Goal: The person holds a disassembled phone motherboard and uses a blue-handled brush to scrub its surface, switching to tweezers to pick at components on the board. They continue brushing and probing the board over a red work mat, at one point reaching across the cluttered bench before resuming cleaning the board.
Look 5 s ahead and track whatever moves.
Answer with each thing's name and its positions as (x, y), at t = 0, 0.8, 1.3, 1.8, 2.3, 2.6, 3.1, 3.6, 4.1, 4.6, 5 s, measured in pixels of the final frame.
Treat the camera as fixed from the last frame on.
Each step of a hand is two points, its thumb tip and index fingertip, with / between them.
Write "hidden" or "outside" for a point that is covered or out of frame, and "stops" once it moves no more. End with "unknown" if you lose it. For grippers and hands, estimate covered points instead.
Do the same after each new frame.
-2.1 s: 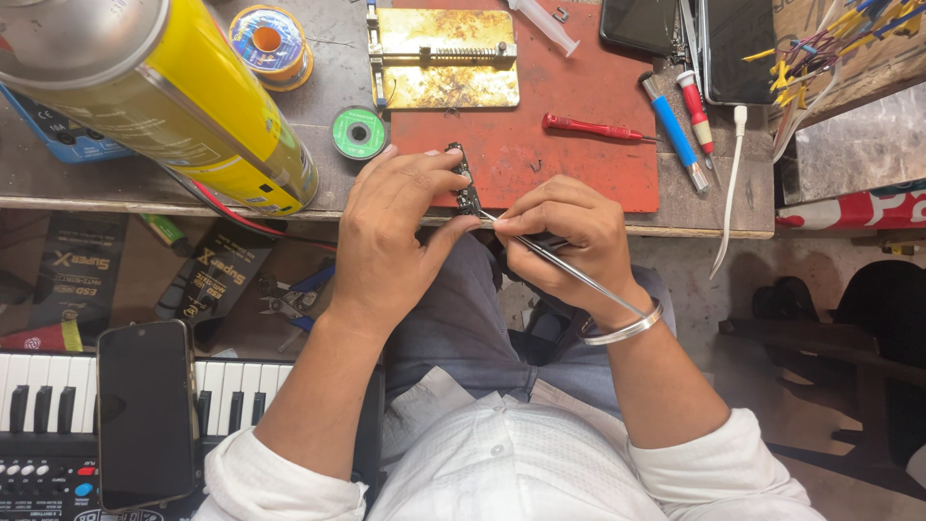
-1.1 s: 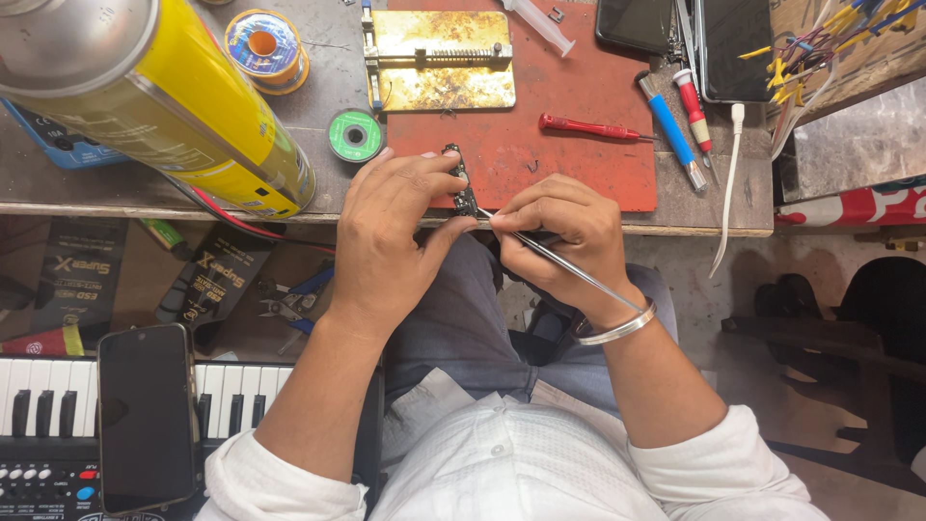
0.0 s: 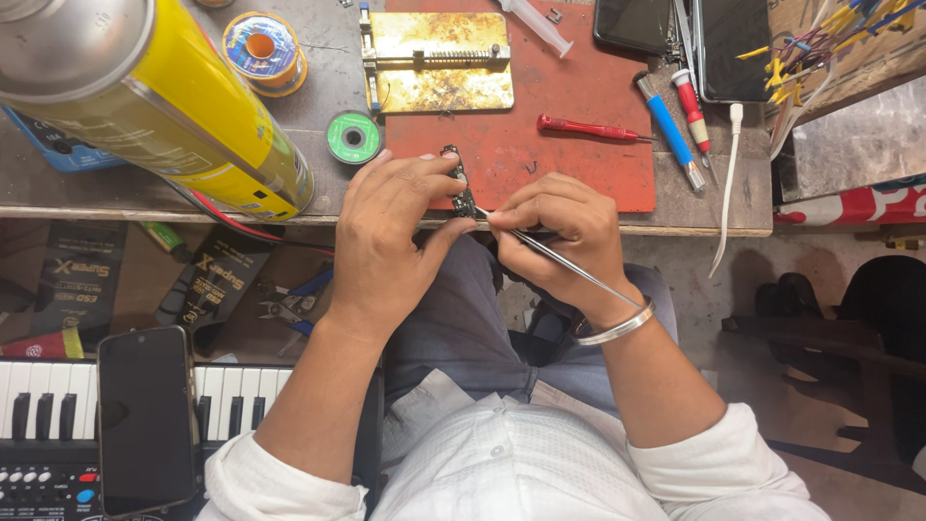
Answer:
metal tweezers: (557, 258) (556, 244) (585, 238) (580, 239) (585, 228) (587, 227) (582, 233) (596, 229) (633, 149) (560, 174) (579, 123)
all-red precision screwdriver: (592, 129) (592, 129) (592, 129) (592, 129) (592, 129) (592, 129) (592, 129) (592, 129) (592, 129) (592, 129) (599, 86)
left hand: (470, 224)/(454, 188) (464, 207)/(459, 182) (462, 211)/(461, 174) (462, 212)/(459, 185) (462, 213)/(460, 186) (464, 212)/(461, 186) (464, 215)/(456, 190) (464, 213)/(455, 190) (463, 200)/(451, 176) (456, 194)/(443, 171) (450, 196)/(437, 172)
right hand: (504, 234)/(501, 218) (504, 213)/(510, 198) (518, 221)/(524, 209) (512, 217)/(521, 202) (512, 210)/(519, 200) (516, 209)/(524, 202) (514, 214)/(521, 203) (535, 196)/(541, 185) (593, 164)/(584, 179) (572, 188)/(576, 173) (574, 147)/(595, 137)

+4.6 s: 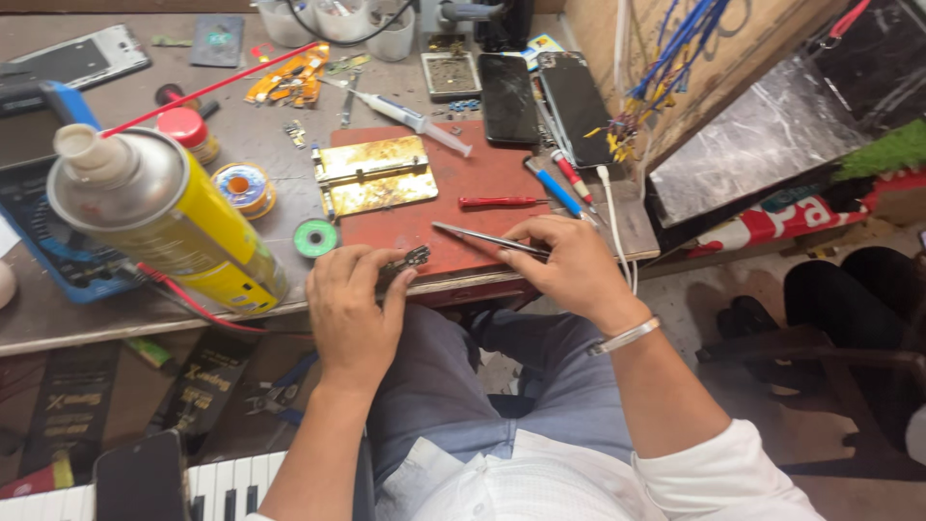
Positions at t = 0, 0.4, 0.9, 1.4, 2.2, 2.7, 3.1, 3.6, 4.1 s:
metal tweezers: (492, 240) (500, 199) (491, 196) stops
blue-handled brush: (558, 191) (558, 191) (551, 183) (575, 177) (449, 72) (442, 74) (441, 75) (441, 78) (429, 75)
all-red precision screwdriver: (501, 201) (506, 171) (507, 182) stops
left hand: (412, 273)/(398, 256) (407, 276)/(393, 258) (408, 275)/(393, 249) (420, 276)/(418, 265) (224, 172)/(104, 118) (226, 172)/(117, 113) stops
right hand: (507, 250)/(508, 238) (502, 219)/(518, 209) (559, 196)/(560, 178) (579, 187)/(563, 131) (394, 66)/(368, 44) (395, 67)/(368, 49) (397, 67)/(368, 50) (396, 68)/(366, 52) (389, 64)/(359, 55)

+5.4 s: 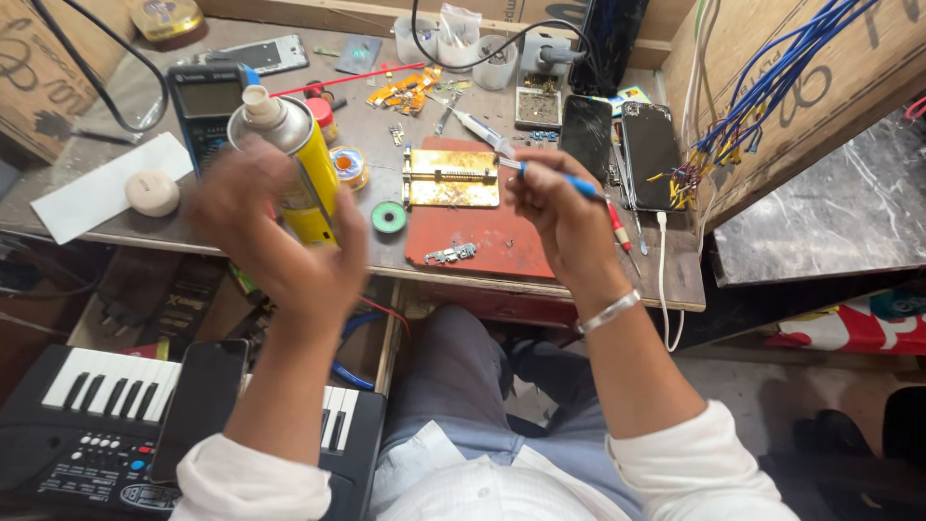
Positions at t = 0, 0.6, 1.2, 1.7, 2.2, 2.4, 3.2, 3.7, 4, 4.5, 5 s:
blue-handled brush: (564, 179) (529, 265) (535, 274) (511, 281) (513, 283) (512, 285) (526, 273) (527, 269) (518, 278) stops
left hand: (357, 196)/(303, 164) (452, 274)/(444, 237) (457, 277)/(455, 265) (457, 274)/(456, 264) (458, 277)/(457, 266) stops
right hand: (538, 171)/(527, 161) (501, 260)/(501, 243) (506, 265)/(508, 253) (491, 269)/(493, 253) (488, 270)/(491, 257) (489, 268)/(493, 258) (495, 261)/(498, 252) stops

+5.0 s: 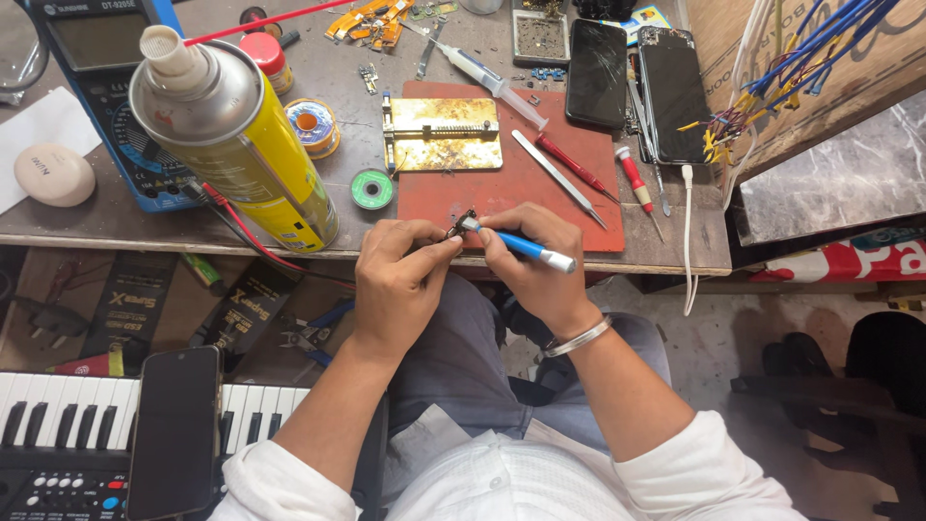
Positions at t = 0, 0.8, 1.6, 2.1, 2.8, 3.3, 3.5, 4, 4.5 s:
right hand: (491, 226)/(494, 219) (492, 222)/(494, 216) (494, 224)/(496, 216) (487, 233)/(489, 223) (482, 239)/(484, 225) (484, 234)/(486, 222) (480, 242)/(482, 230) (480, 243)/(481, 230) (483, 234)/(483, 224)

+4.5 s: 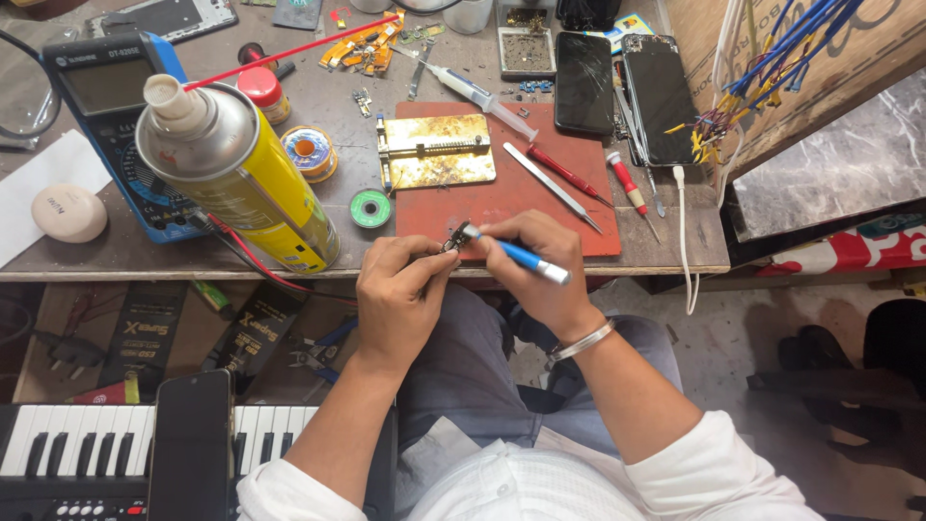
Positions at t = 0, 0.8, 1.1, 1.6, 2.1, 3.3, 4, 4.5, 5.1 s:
blue-handled brush: (517, 253) (514, 252) (511, 259) (516, 250) (525, 243) (534, 223) (527, 225) (532, 228) (527, 234)
right hand: (483, 245)/(482, 235) (487, 241)/(488, 230) (484, 243)/(484, 232) (485, 244)/(483, 235) (491, 238)/(491, 227) (499, 236)/(496, 222) stops

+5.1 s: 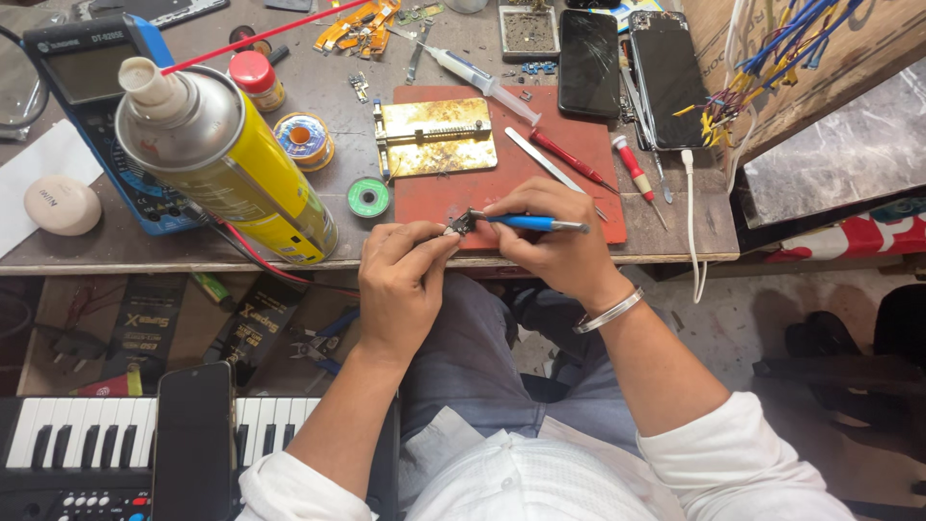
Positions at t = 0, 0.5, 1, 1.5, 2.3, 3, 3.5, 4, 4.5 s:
blue-handled brush: (530, 221) (527, 227) (518, 241) (514, 254) (522, 243) (516, 249) (517, 252) (533, 238) (527, 227)
right hand: (501, 224)/(494, 208) (499, 228)/(492, 211) (501, 242)/(489, 221) (497, 251)/(482, 234) (498, 247)/(485, 231) (495, 250)/(482, 231) (496, 254)/(478, 235) (501, 239)/(492, 221) (497, 225)/(500, 209)

